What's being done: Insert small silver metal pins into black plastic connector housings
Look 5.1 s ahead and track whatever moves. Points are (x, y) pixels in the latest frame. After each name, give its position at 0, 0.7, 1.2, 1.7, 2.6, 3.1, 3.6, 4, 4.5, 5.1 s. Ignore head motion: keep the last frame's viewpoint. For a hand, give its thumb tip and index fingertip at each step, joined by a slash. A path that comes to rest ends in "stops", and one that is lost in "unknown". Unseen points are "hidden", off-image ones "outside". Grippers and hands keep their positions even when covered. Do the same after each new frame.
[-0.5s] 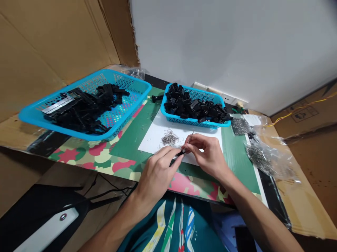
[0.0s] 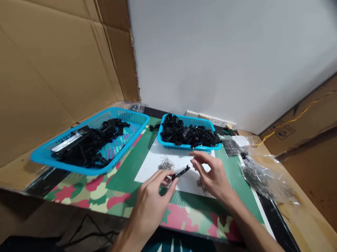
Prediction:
black plastic connector housing: (180, 174) (171, 108) (182, 116) (183, 118) (184, 117) (182, 117) (183, 119) (182, 121) hidden hidden
thin metal pick tool: (194, 154) (178, 168) stops
left hand: (174, 178)/(175, 174) (176, 99)/(172, 102) (186, 110)/(185, 112) (188, 112)/(187, 115) (187, 110)/(185, 114) (186, 110)/(185, 114) (187, 114)/(186, 116) (186, 116)/(183, 118) (182, 112)/(184, 116) (188, 104)/(185, 111)
right hand: (191, 162)/(188, 159) (202, 128)/(201, 136) (191, 123)/(189, 124) (193, 118)/(191, 121) (194, 113)/(192, 116) (192, 114)/(190, 116) (193, 115)/(191, 117) (193, 115)/(191, 117) (192, 115)/(187, 114) (192, 116)/(186, 114)

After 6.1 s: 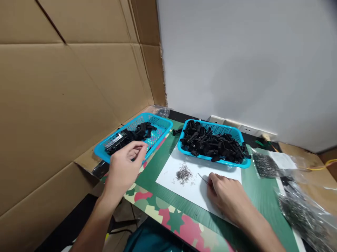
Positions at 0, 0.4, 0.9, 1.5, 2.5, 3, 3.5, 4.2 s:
thin metal pick tool: (204, 180) (202, 180) (232, 167) (215, 174) (210, 179) (207, 182) (216, 177) hidden
black plastic connector housing: hidden hidden (152, 129) (159, 161) (199, 171) (200, 173) (199, 180) (203, 188)
left hand: (148, 148)/(148, 149) (149, 134)/(147, 134) (155, 132)/(153, 131) (167, 161)/(162, 159) (201, 179)/(203, 184) (202, 183)/(199, 190) (197, 184)/(202, 175) (204, 193)/(209, 188)
right hand: (214, 183)/(214, 187) (216, 187)/(207, 183) (235, 175)/(228, 170) (217, 176)/(211, 176) (206, 185)/(201, 189) (205, 188)/(203, 188) (216, 174)/(217, 179) (211, 183)/(213, 187)

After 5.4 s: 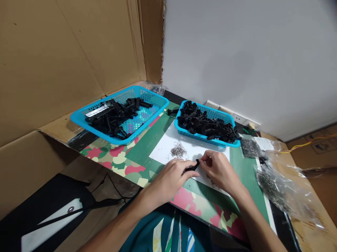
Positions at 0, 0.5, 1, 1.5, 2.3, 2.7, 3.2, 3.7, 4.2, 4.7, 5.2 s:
thin metal pick tool: hidden hidden (209, 156) (212, 152) (211, 154) (206, 151) (205, 159) (205, 160) (204, 160) (204, 160) (208, 153)
right hand: (202, 161)/(204, 166) (201, 161)/(206, 167) (212, 156)/(211, 157) (217, 152)/(215, 155) (204, 152)/(206, 155) (207, 152)/(202, 153) (204, 159)/(202, 164) (204, 159)/(202, 164) (206, 161)/(202, 166) (205, 162)/(204, 168) (211, 154)/(204, 154)

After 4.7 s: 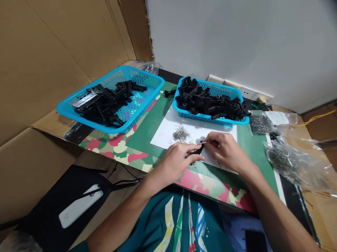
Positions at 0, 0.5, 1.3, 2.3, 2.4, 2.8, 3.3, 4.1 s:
thin metal pick tool: (206, 142) (210, 134) (212, 131) (196, 135) (194, 136) hidden hidden hidden
black plastic connector housing: (196, 150) (196, 149) (196, 149) (183, 131) (184, 132) (187, 131) (189, 132) (186, 130)
left hand: (202, 157)/(205, 149) (203, 155)/(204, 145) (200, 153)/(204, 147) (180, 133)/(179, 139) (179, 134)/(180, 140) (181, 135)/(186, 141) (187, 136)/(191, 138) (187, 135)/(188, 135)
right hand: (208, 144)/(207, 150) (214, 135)/(205, 136) (205, 135)/(207, 140) (194, 137)/(191, 137) (192, 137)/(188, 138) (194, 138)/(193, 142) (201, 140)/(198, 141) (194, 138)/(192, 139)

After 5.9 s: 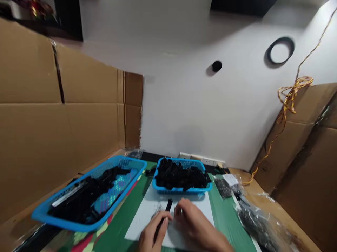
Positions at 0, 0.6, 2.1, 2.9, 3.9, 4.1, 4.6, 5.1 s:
black plastic connector housing: (166, 210) (171, 209) (173, 210) (177, 212) (175, 213) (176, 213) (178, 223) (180, 220)
left hand: (171, 217)/(174, 221) (171, 219)/(175, 224) (171, 224)/(171, 201) (173, 227)/(174, 203) (173, 226)/(174, 203) (175, 225)/(177, 203) (173, 220)/(176, 206) (175, 224)/(174, 220)
right hand: (178, 214)/(175, 217) (171, 214)/(170, 221) (179, 226)/(175, 230) (181, 229)/(175, 232) (180, 229)/(174, 230) (180, 228)/(173, 229) (185, 216)/(179, 223) (188, 214)/(188, 212)

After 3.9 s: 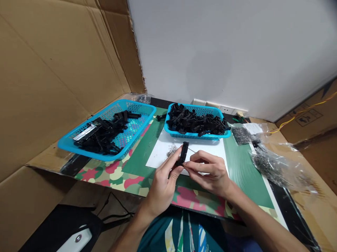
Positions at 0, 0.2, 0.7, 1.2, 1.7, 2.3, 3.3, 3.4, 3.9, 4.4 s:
thin metal pick tool: (192, 151) (193, 152) (194, 151) (194, 151) (195, 156) (195, 149) (200, 150) (196, 151) (196, 152) (194, 155)
black plastic connector housing: (182, 155) (183, 155) (186, 162) (187, 160) (192, 165) (190, 165) (192, 165) (190, 168) stops
left hand: (181, 165)/(182, 147) (182, 164)/(184, 147) (181, 160)/(183, 148) (183, 163)/(182, 160) (186, 169)/(187, 167) (188, 170)/(190, 168) (189, 171)/(190, 171) stops
right hand: (189, 169)/(182, 169) (189, 168)/(181, 168) (194, 158)/(187, 163) (196, 156)/(196, 154) (202, 156)/(204, 159) (207, 149)/(194, 149) (198, 155)/(199, 157) (192, 159)/(195, 158) (189, 163)/(193, 164) (192, 164)/(192, 169)

